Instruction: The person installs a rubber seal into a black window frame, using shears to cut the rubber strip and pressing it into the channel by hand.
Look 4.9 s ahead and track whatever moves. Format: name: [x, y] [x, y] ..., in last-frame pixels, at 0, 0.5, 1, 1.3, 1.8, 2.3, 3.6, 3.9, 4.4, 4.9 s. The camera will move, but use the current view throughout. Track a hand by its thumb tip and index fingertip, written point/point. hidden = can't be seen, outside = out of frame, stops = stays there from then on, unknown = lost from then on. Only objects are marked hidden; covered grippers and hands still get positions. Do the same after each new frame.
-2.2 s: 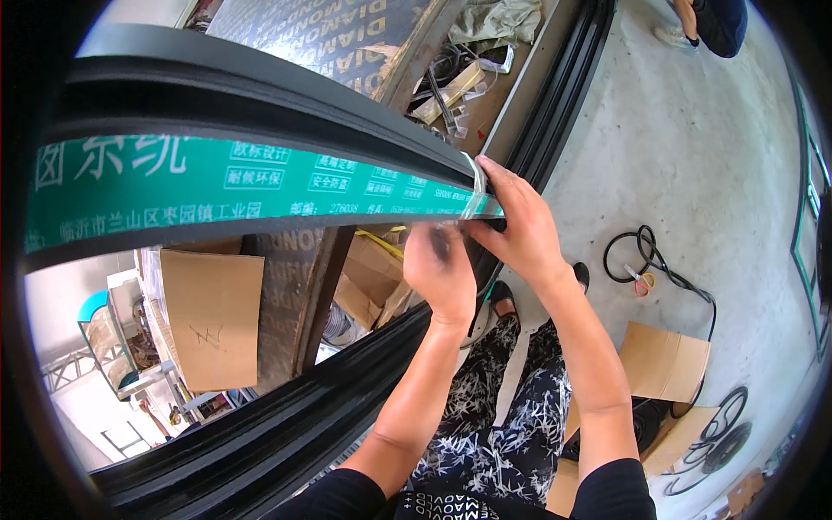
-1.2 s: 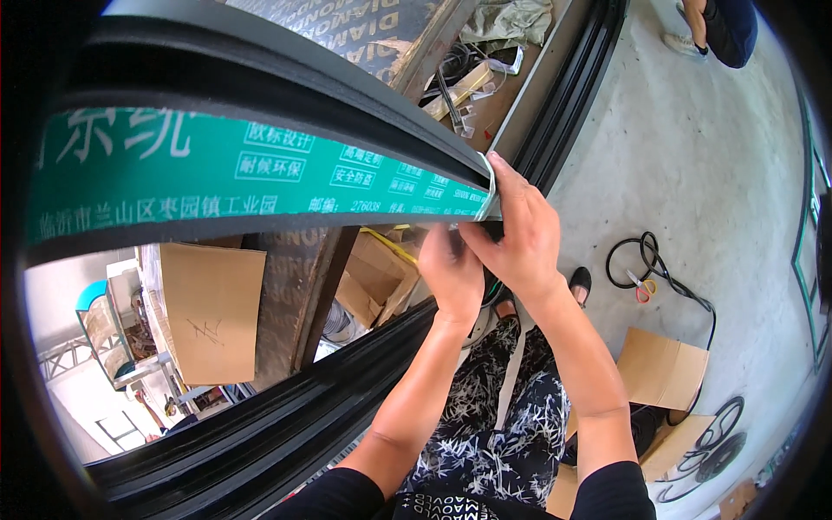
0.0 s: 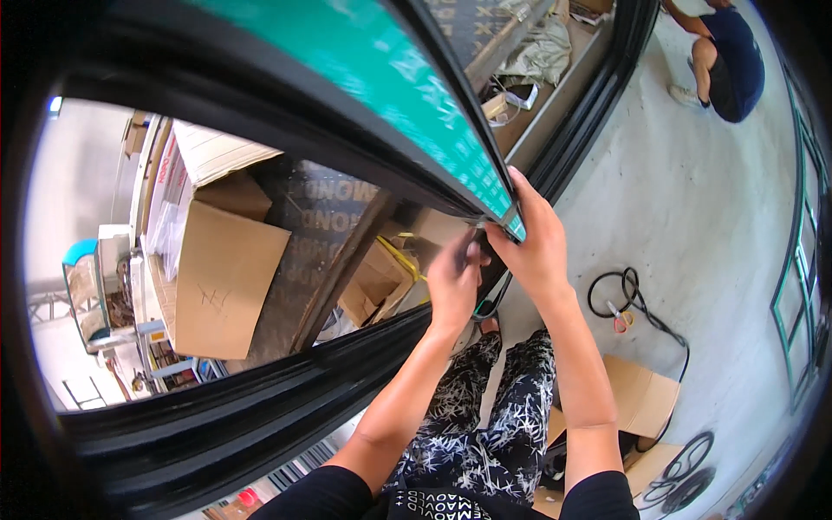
black rubber seal strip: [464, 252] [388, 383] [320, 447] [294, 479] [322, 483] [376, 493] [452, 400] [454, 326] [536, 291] [556, 297]
left hand: [474, 248]/[473, 236] [350, 375]/[345, 327] [258, 484]/[248, 453] outside outside outside [229, 357]/[259, 344] [317, 423]/[379, 396] [557, 303]/[559, 315] [589, 308]/[587, 317]
right hand: [494, 229]/[517, 176] [417, 389]/[418, 368] [381, 428]/[379, 416] [464, 370]/[457, 361] [458, 333]/[450, 309] [380, 333]/[392, 327] [583, 393]/[599, 386] [501, 361]/[501, 357] [593, 342]/[592, 342] [630, 324]/[631, 314]

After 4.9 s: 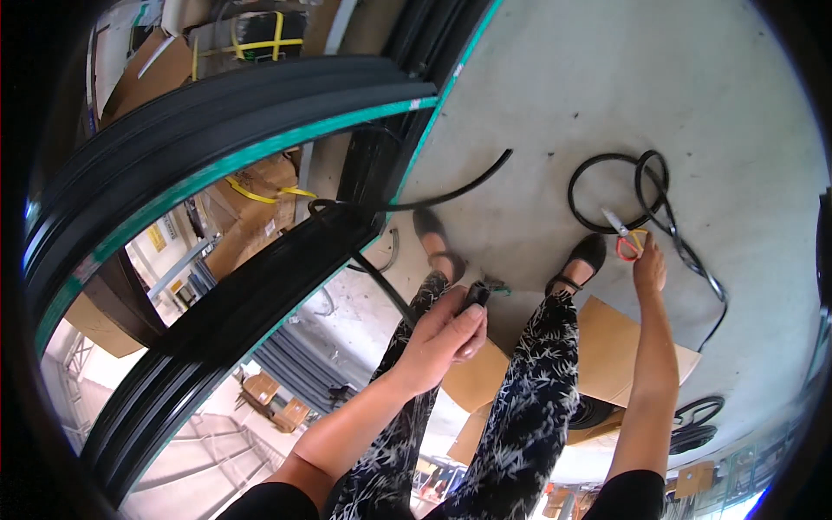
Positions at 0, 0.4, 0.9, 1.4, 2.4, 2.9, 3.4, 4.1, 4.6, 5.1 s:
black rubber seal strip: [380, 278] [430, 245] [354, 312] [172, 391] [184, 411] [176, 488] [132, 475] hidden [120, 491] hidden
orange-handled shears: [625, 237] [624, 234] [539, 439] outside [587, 337] outside hidden hidden hidden hidden
left hand: [476, 309]/[477, 323] [508, 290]/[509, 306] [459, 406]/[491, 370] [226, 495]/[267, 474] [207, 474]/[241, 450] [146, 482]/[137, 472] [153, 507]/[150, 496] unknown
right hand: [646, 255]/[650, 235] [627, 250]/[641, 230] [507, 465]/[554, 398] outside/[371, 510] [584, 347]/[607, 322] [216, 519]/[223, 500] [136, 489]/[142, 482] [123, 485]/[128, 484] stops

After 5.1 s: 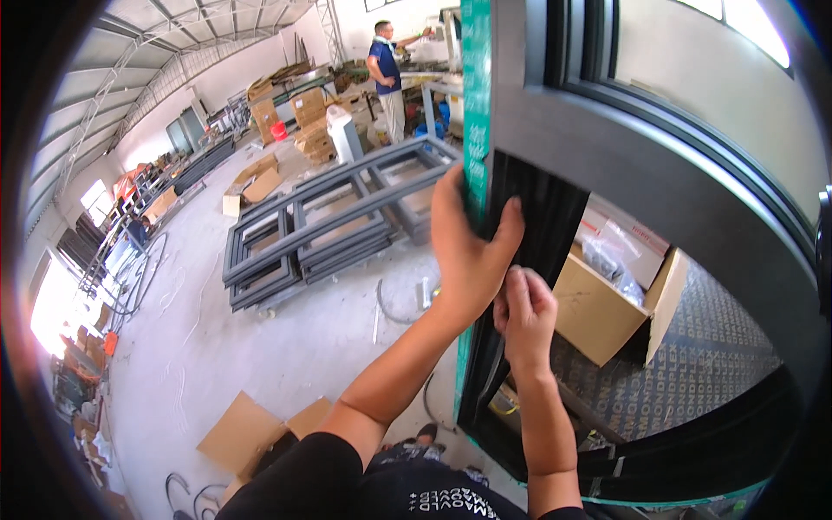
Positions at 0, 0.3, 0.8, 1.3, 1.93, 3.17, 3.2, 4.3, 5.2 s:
black rubber seal strip: [517, 257] [525, 248] [531, 225] [523, 244] [531, 237] [512, 316] stops
left hand: [506, 199]/[472, 168] [515, 196]/[479, 167] [515, 176]/[484, 171] [520, 170]/[479, 162] [521, 201]/[481, 177] [510, 246]/[483, 229] [510, 249]/[483, 230] [496, 305]/[477, 284] [498, 306]/[472, 288]
right hand: [515, 268]/[498, 287] [524, 253]/[505, 274] [528, 239]/[512, 262] [516, 255]/[530, 245] [524, 248]/[533, 242] [509, 317]/[495, 337] stops

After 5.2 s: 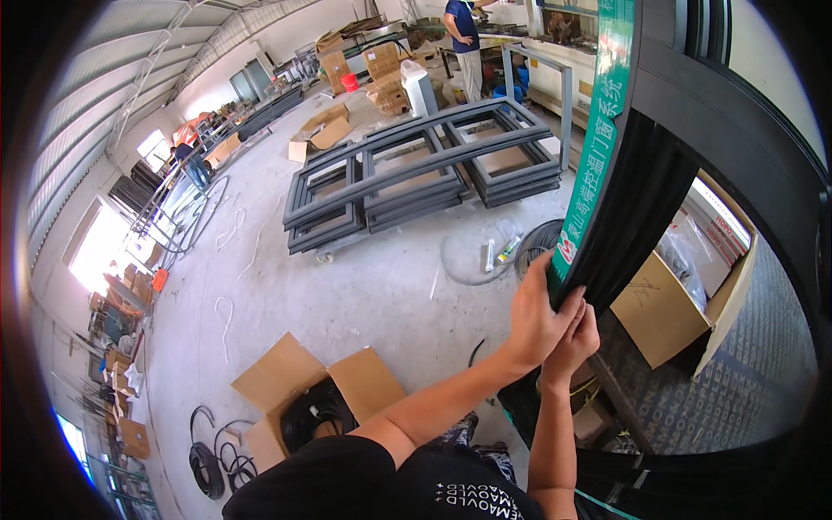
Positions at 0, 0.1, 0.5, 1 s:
black rubber seal strip: [584, 296] [583, 295] [553, 346] [548, 340]
left hand: [578, 283]/[555, 257] [577, 287]/[554, 261] [569, 295]/[547, 270] [558, 305]/[540, 287]
right hand: [581, 301]/[568, 312] [580, 300]/[568, 312] [540, 351]/[540, 349] [538, 346]/[532, 357]

